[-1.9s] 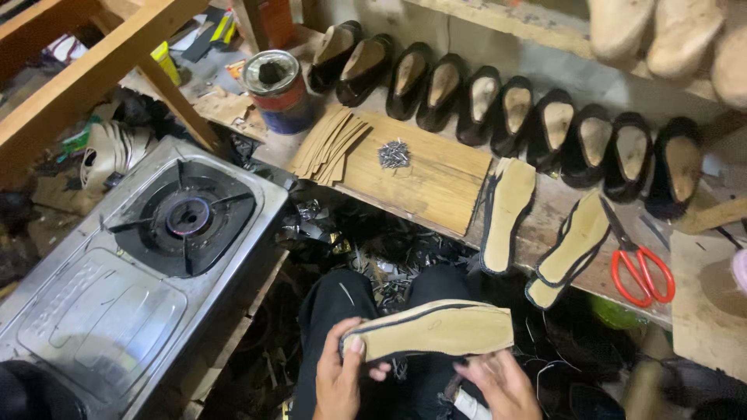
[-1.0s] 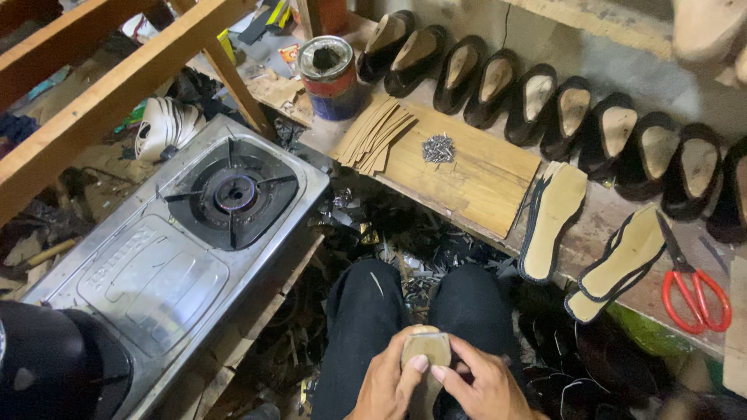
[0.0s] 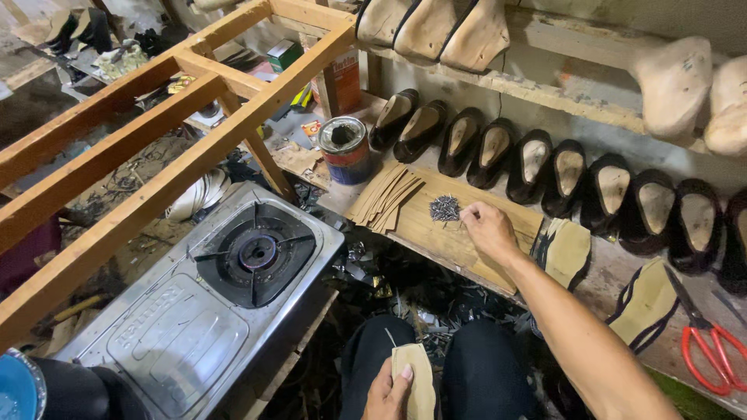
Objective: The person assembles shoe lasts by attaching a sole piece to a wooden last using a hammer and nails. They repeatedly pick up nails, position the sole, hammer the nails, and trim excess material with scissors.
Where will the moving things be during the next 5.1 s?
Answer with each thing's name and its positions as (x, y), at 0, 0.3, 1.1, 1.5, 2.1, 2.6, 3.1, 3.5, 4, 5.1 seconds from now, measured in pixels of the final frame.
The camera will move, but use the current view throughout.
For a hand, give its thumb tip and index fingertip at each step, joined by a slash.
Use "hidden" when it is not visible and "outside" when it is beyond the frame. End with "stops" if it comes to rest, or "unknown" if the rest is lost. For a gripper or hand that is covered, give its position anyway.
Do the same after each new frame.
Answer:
wooden shoe last with tan insole tacked on: (414, 383) (417, 378) (425, 379) (443, 395) outside outside outside outside (454, 413) (405, 415)
red-handled scissors: (705, 335) (705, 335) (705, 335) (705, 335) (705, 335) (705, 335) (705, 335) (705, 335) (705, 335) (722, 347)
small metal nail: hidden hidden (458, 200) (458, 269) (473, 388) (461, 383) (469, 390) hidden hidden hidden
left hand: (407, 365)/(413, 354) (411, 362)/(415, 349) (417, 362)/(421, 354) (440, 365)/(441, 358) (470, 394)/(468, 377) (466, 383)/(465, 383) (469, 392)/(470, 391) (472, 402)/(465, 384) (477, 415)/(451, 361) (387, 376)/(395, 359)
right hand: (459, 210)/(462, 210) (446, 213)/(448, 208) (460, 200)/(460, 199) (463, 282)/(459, 275) (479, 388)/(480, 379) (484, 402)/(490, 393) outside outside/(517, 415) outside (715, 369)/(730, 353)

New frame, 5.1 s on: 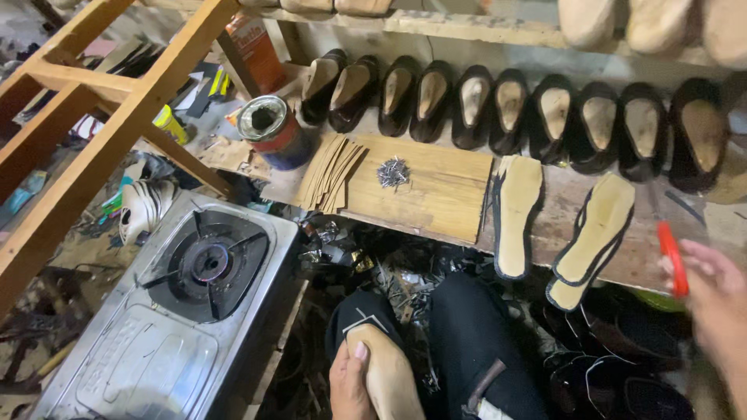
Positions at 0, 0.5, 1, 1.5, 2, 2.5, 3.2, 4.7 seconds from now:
wooden shoe last with tan insole tacked on: (385, 376) (385, 377) (383, 389) (389, 389) (422, 397) (319, 347) (296, 380) (368, 404)
red-handled scissors: (666, 239) (444, 380) (439, 383) (436, 376) (431, 343) (426, 353) (434, 392) (414, 390)
left hand: (360, 344)/(368, 326) (350, 349)/(364, 324) (350, 368)/(363, 338) (367, 370)/(379, 339) (405, 374)/(421, 347) (387, 370)/(375, 340) (366, 409)/(348, 364) (365, 388)/(371, 365)
right hand: (668, 260)/(682, 241) (454, 407)/(454, 374) (456, 408)/(468, 396) (450, 396)/(459, 383) (431, 372)/(430, 363) (420, 377)/(421, 374) (453, 410)/(451, 392) (437, 410)/(436, 369)

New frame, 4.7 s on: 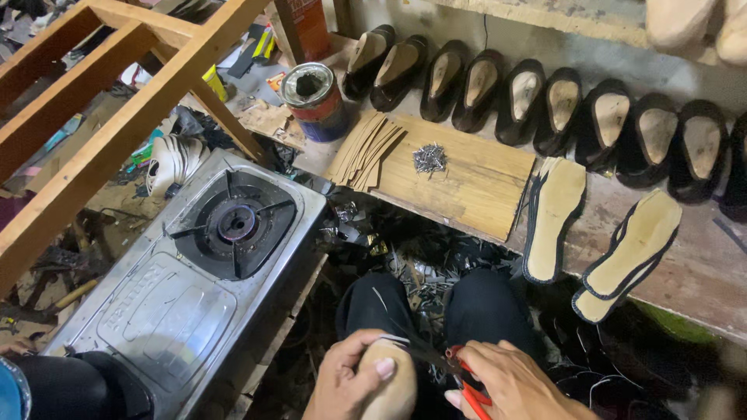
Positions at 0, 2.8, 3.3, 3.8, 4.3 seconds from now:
wooden shoe last with tan insole tacked on: (389, 380) outside stops
wooden shoe last: (679, 21) (679, 21) (679, 21) outside (406, 283)
red-handled scissors: (458, 371) hidden hidden outside outside
right hand: (454, 398)/(456, 359) outside outside outside (502, 331)/(504, 297)

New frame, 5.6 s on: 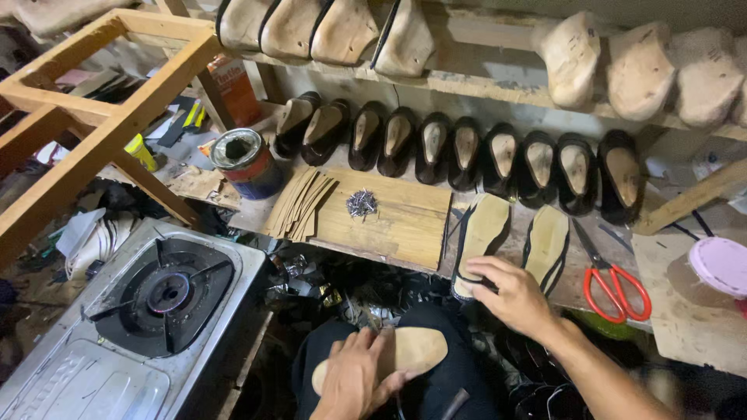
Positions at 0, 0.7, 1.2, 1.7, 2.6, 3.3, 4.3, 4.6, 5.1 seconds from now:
wooden shoe last: (391, 356) (339, 379) (339, 379) (339, 379) (339, 379) (339, 379) (384, 355) (376, 356) (376, 357)
tan and black insole: (481, 243) (551, 199) (416, 275) (395, 303) (372, 328) (383, 323) (391, 351) (369, 356) (363, 356)
left hand: (401, 380)/(388, 324) (460, 335)/(474, 284) (399, 336)/(406, 313) (354, 358)/(367, 331) (394, 383)/(379, 344) (392, 388)/(382, 355) (339, 388)/(324, 344) (334, 391)/(316, 344) (335, 390)/(316, 343)
right hand: (469, 287)/(469, 270) (573, 229)/(576, 214) (450, 350)/(441, 332) (416, 301)/(413, 291) (379, 328)/(373, 310) (391, 327)/(389, 307) (393, 372)/(388, 346) (371, 375)/(362, 354) (365, 376)/(359, 356)

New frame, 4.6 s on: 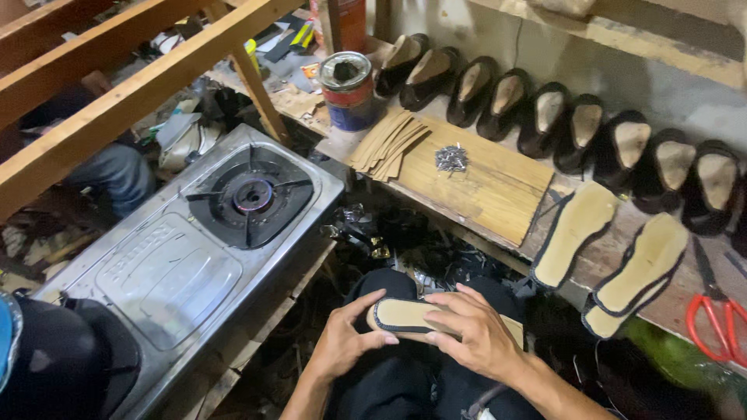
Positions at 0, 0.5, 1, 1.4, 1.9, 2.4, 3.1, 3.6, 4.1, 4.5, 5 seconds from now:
wooden shoe last: (434, 323) (434, 324) (435, 337) (415, 352) (427, 331) (438, 328) (444, 324) (444, 322) (457, 318) stops
tan and black insole: (441, 320) (436, 319) (439, 332) (422, 358) (436, 335) (443, 324) (446, 318) (443, 315) (459, 309) (459, 311) (462, 317)
small metal nail: hidden hidden hidden hidden hidden hidden (465, 172) (398, 270) (370, 303) (369, 307) hidden
left hand: (393, 342)/(383, 292) (395, 342)/(383, 291) (397, 323)/(393, 311) (360, 351)/(356, 331) (380, 332)/(374, 314) (397, 317)/(387, 306) (401, 307)/(394, 297) (400, 299)/(393, 290) (394, 303)/(392, 292) (388, 313)/(387, 291) (395, 310)/(391, 295)
right hand: (434, 340)/(429, 317) (430, 338)/(425, 317) (430, 356)/(426, 332) (498, 371)/(493, 335) (505, 333)/(508, 313) (477, 185)/(478, 181) (464, 174)/(467, 170) (401, 262)/(403, 267) (373, 299)/(382, 302) (372, 305)/(376, 306) (393, 308)/(387, 304)

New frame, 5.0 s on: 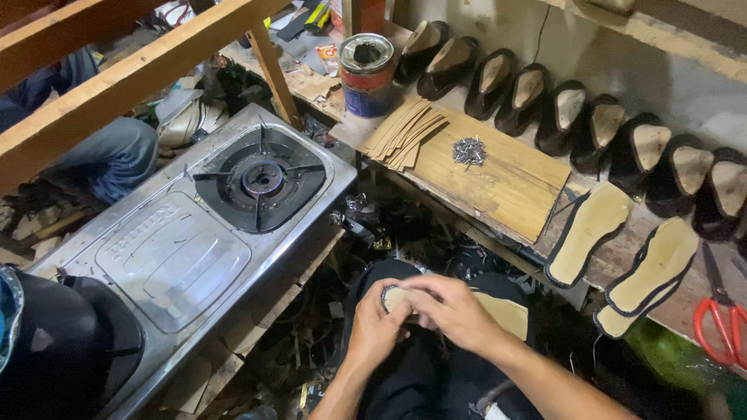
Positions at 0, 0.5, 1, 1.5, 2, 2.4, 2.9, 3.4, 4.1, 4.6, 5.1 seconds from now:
wooden shoe last: (467, 317) (455, 319) (459, 318) (457, 314) (453, 317) (473, 355) (469, 401) (462, 372) (449, 324) (457, 322) hidden
tan and black insole: (476, 312) (457, 313) (461, 312) (459, 309) (456, 312) (475, 360) (468, 406) (461, 375) (449, 324) (457, 322) hidden
hammer with white-wrapped handle: (493, 407) (504, 400) (443, 332) (479, 359) (484, 390) outside hidden hidden hidden hidden hidden
small metal nail: hidden hidden hidden hidden hidden hidden hidden hidden hidden (497, 143) (488, 167)
left hand: (409, 301)/(404, 287) (413, 296)/(405, 285) (408, 300)/(403, 285) (407, 299)/(401, 284) (407, 299)/(401, 286) (402, 361)/(397, 343) (452, 415)/(450, 365) (449, 356)/(454, 334) (443, 317)/(443, 300) (454, 310)/(447, 291) (441, 258)/(432, 235)
right hand: (410, 300)/(402, 295) (511, 412)/(508, 392) (436, 355)/(432, 322) (449, 360)/(441, 338) (503, 408)/(504, 377) outside/(548, 379) outside/(478, 371) (472, 374)/(467, 336) (478, 157)/(479, 155) (495, 152)/(497, 137) (491, 173)/(487, 169)

